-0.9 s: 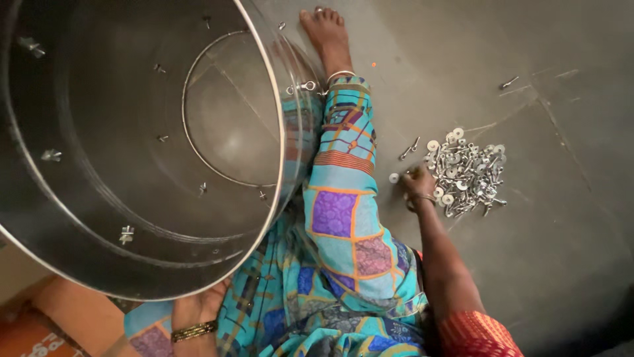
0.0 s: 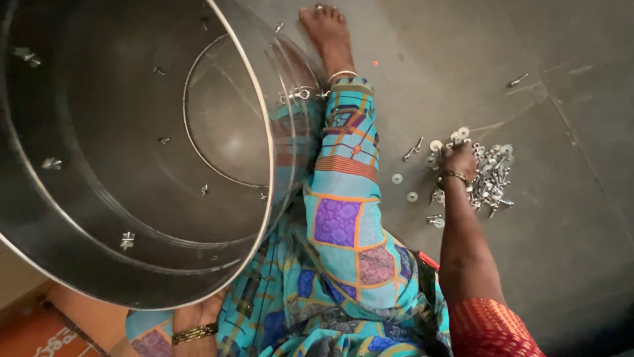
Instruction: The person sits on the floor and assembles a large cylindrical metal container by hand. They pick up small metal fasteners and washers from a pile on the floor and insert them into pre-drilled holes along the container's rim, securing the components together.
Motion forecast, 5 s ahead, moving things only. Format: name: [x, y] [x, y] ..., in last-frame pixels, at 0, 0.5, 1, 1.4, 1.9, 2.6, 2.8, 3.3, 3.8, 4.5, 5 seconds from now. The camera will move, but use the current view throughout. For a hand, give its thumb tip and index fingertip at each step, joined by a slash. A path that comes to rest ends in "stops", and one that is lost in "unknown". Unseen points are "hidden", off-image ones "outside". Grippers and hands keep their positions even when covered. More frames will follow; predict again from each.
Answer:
metal eye bolt: hidden hidden [348, 323] [311, 300] [281, 282] [247, 308] [253, 302] [237, 315] [236, 266] [229, 240] [226, 242]
round metal washer: hidden hidden [312, 295] [291, 276] [274, 259] [271, 268] [271, 271] [256, 280] [259, 238] hidden hidden
left hand: [192, 261]/[204, 251] [212, 252]/[225, 237] [262, 289]/[285, 274] [282, 266]/[298, 257] [272, 265]/[275, 251] [264, 302]/[266, 294] [265, 276]/[275, 273] [252, 292]/[255, 288] [218, 311]/[207, 300] [244, 268]/[246, 259] [227, 268]/[247, 249]
right hand: [443, 150]/[454, 149] [448, 163]/[448, 168] [331, 298]/[332, 290] [293, 295]/[284, 288] [310, 254]/[304, 251] [283, 271]/[277, 267] [285, 269]/[283, 259] [267, 286]/[274, 276] [266, 246]/[267, 245] [252, 217]/[254, 215] [253, 212]/[253, 215]

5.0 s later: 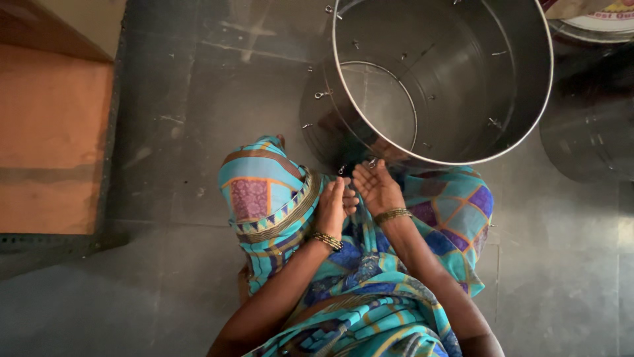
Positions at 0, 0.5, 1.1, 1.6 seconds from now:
round metal washer: hidden [344, 198] [367, 157] [386, 123]
left hand: [337, 179]/[349, 181] [325, 178]/[350, 175] [360, 171]/[346, 164] [367, 162]/[368, 168]
right hand: [383, 162]/[366, 165] [348, 204]/[348, 192] [419, 121]/[416, 103] [391, 123]/[385, 125]

